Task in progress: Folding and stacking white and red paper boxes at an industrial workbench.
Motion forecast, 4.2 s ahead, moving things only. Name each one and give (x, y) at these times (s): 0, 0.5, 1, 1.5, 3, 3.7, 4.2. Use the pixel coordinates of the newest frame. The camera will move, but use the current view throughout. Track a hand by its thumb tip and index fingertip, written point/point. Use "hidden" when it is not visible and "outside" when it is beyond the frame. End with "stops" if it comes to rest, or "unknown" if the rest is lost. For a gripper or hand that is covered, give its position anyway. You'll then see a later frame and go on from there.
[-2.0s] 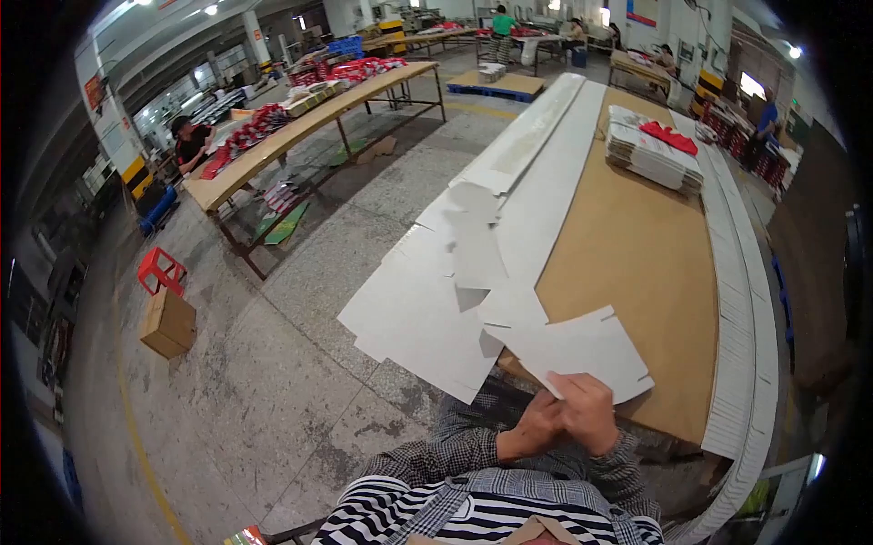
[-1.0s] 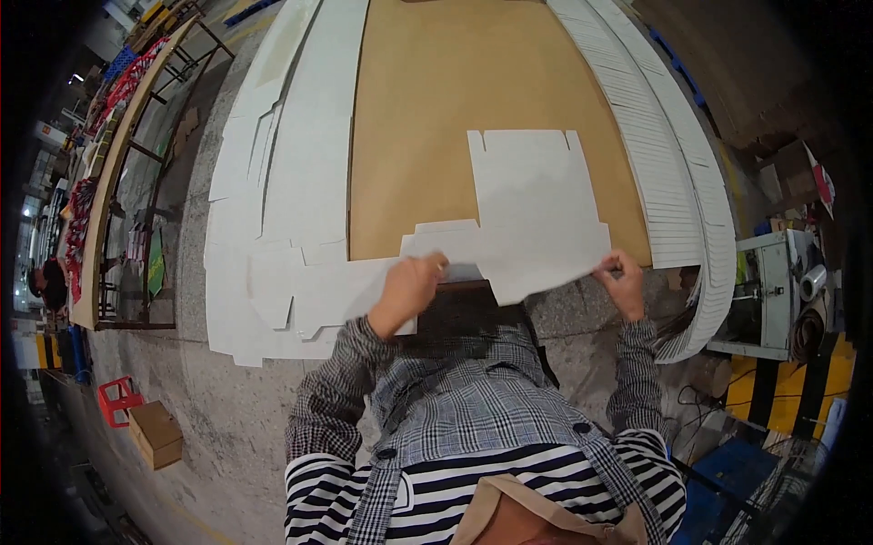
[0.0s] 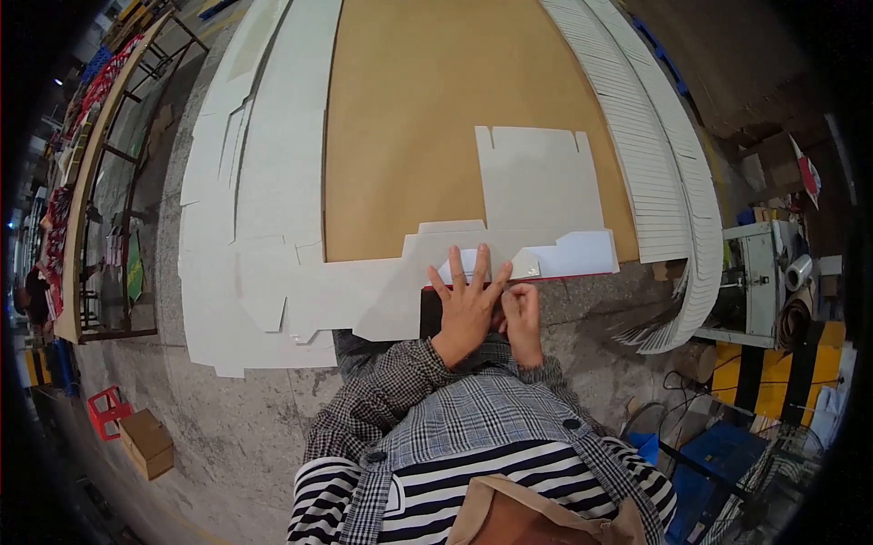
red and white paper box: (491, 238) (455, 227) (489, 232) (493, 232) (524, 212) (540, 195) (542, 196)
left hand: (489, 296)/(507, 264) (492, 314)/(497, 286) (377, 298)/(387, 280) (416, 311)/(430, 282) (462, 286)/(447, 284) (465, 280)/(460, 262) (486, 227)/(467, 223)
right hand: (509, 293)/(508, 284) (519, 274)/(529, 267) (581, 273)/(575, 272) (547, 286)/(539, 273) (542, 271)/(549, 275) (526, 278)/(543, 288) (528, 274)/(543, 279)

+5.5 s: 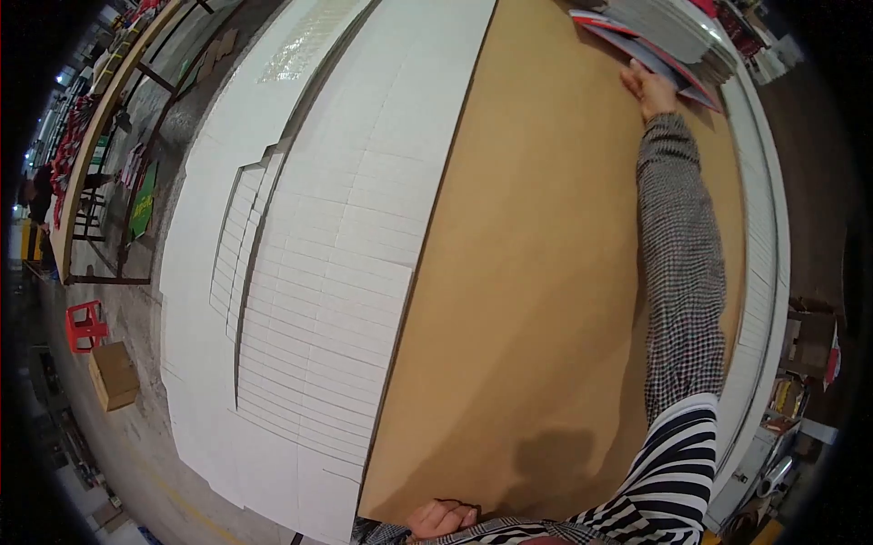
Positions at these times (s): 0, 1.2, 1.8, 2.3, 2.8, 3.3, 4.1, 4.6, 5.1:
red and white paper box: (644, 57) (684, 93) stops
red and white paper box: hidden (266, 412) outside (539, 503) (562, 480) (565, 478) (592, 506) (575, 488) (587, 490)
left hand: (474, 508)/(464, 512) (234, 452)/(244, 459) outside (483, 525)/(507, 525) (493, 510)/(497, 500) (554, 502)/(557, 498) (530, 530)/(551, 523) (440, 523)/(466, 514) (434, 490)/(442, 479)
right hand: (629, 58)/(630, 61) (463, 496)/(459, 489) outside (611, 526)/(610, 525) (613, 513)/(625, 504) (591, 502)/(600, 494) (579, 522)/(594, 514) (608, 508)/(618, 509) (580, 510)/(577, 506)

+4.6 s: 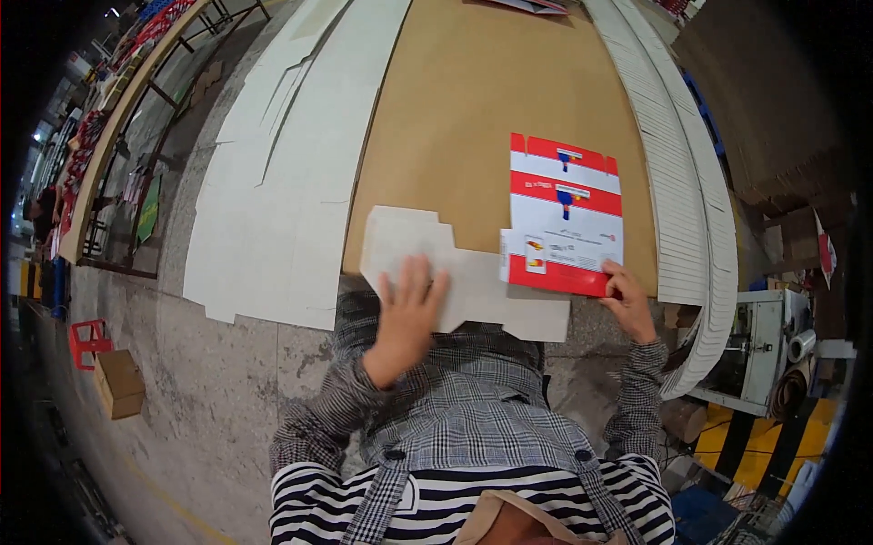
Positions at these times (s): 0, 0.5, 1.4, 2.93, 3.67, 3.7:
red and white paper box: (543, 243) (554, 239) (557, 232) (564, 235) (586, 238) (583, 230)
left hand: (429, 330)/(443, 272) (410, 254)/(414, 231) (480, 302)/(480, 275) (495, 291)/(490, 271) (535, 299)/(529, 282) (538, 305)/(533, 287)
right hand: (604, 302)/(614, 295) (574, 308)/(566, 294) (562, 292)/(574, 284) (552, 301)/(569, 313) (539, 320)/(549, 307) (549, 311)/(563, 295)

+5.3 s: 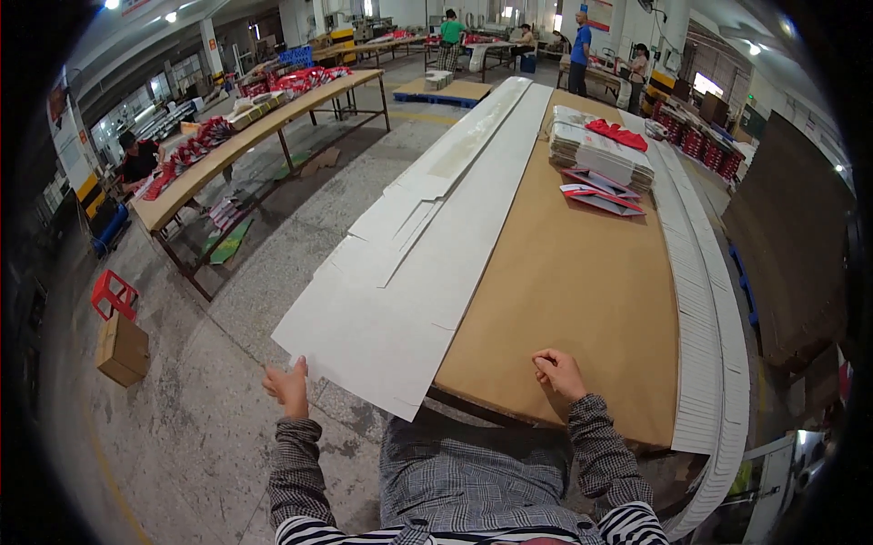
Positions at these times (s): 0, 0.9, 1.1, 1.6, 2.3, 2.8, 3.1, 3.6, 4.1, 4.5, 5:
red and white paper box: (375, 327) (524, 378) (558, 407) (574, 392) (575, 398) (580, 395) (564, 378) (590, 386) (604, 376) (596, 383) (592, 389)
left hand: (290, 360)/(278, 364) (537, 488)/(547, 467) (527, 426)/(543, 414) (547, 402)/(549, 379) (563, 442)/(587, 421) (559, 442)/(573, 422) (536, 483)/(561, 455) (473, 397)/(481, 387) (504, 420)/(514, 407) (525, 420)/(528, 406) (477, 399)/(486, 409)
right hand: (537, 360)/(532, 358) (587, 450)/(582, 435) (636, 462)/(633, 454) (642, 434)/(649, 430) (601, 437)/(602, 429) (599, 426)/(609, 411) (592, 435)/(601, 431) (601, 450)/(584, 435) (588, 434)/(604, 415) (585, 429)/(596, 428) (583, 440)/(593, 437)

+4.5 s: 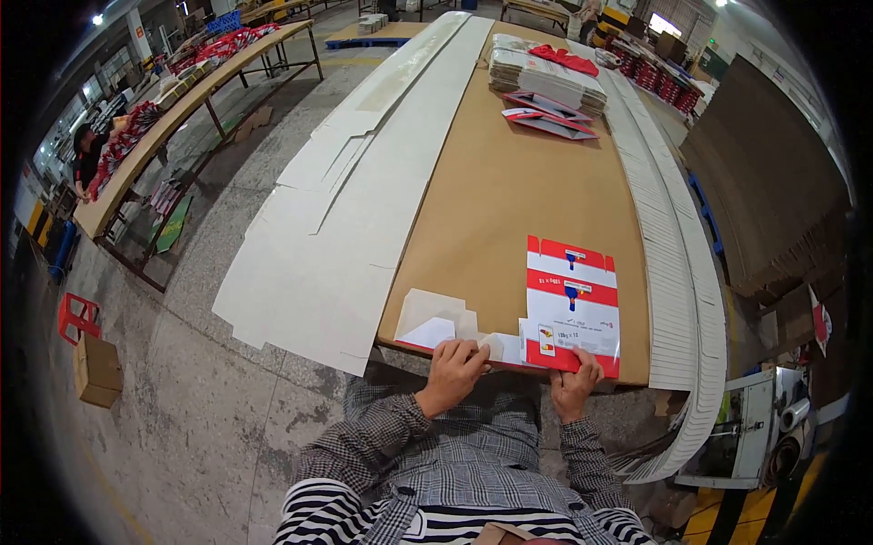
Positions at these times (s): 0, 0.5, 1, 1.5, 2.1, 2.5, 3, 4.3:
red and white paper box: (557, 317) (553, 324) (570, 314) (569, 311) (565, 304) (548, 265) (540, 132) (551, 132)
red and white paper box: hidden hidden hidden hidden hidden (314, 293) (314, 293) (379, 292)
left hand: (483, 364)/(484, 349) (426, 348)/(438, 356) (496, 381)/(482, 370) (496, 367)/(494, 352) (520, 318)/(503, 318) (489, 334)/(485, 329) (468, 341)/(460, 340) (437, 386)/(427, 382)
right hand: (551, 367)/(563, 365) (551, 379)/(561, 375) (565, 372)/(566, 379) (546, 379)/(558, 387) (537, 404)/(546, 410) (598, 339)/(591, 318) (552, 130)/(552, 148) (420, 380)/(419, 340)

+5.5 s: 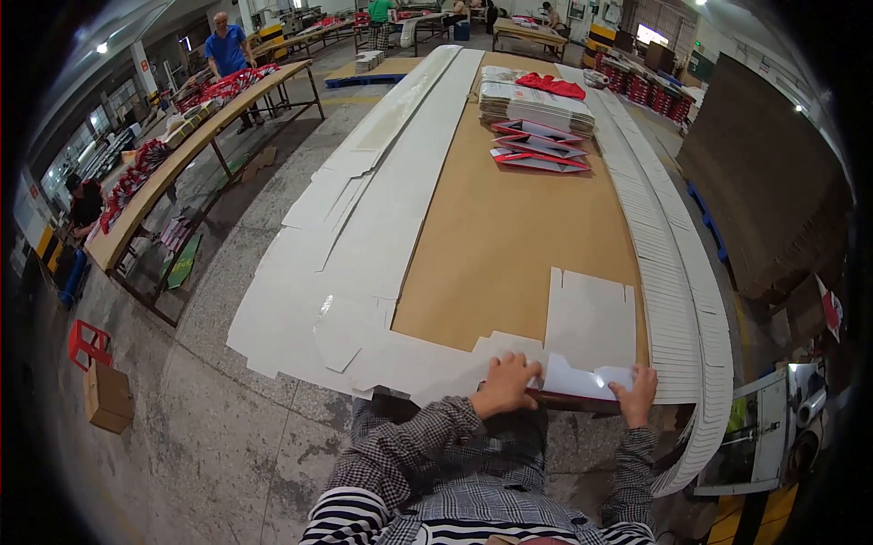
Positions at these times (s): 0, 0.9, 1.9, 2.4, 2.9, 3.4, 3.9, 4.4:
red and white paper box: (546, 352) (554, 361) (553, 352) (559, 350) (561, 349) (559, 351) (572, 343) (569, 350)
left hand: (528, 389)/(526, 371) (536, 412)/(555, 388) (429, 395)/(440, 386) (476, 404)/(477, 390) (486, 403)/(494, 381) (440, 368)/(438, 371) (500, 390)/(495, 378) (504, 392)/(504, 377)
right hand: (618, 385)/(628, 378) (564, 396)/(563, 390) (583, 410)/(571, 405) (572, 406)/(579, 385) (563, 398)/(575, 393) (558, 405)/(571, 398) (564, 395)/(571, 404) (555, 406)/(567, 417)

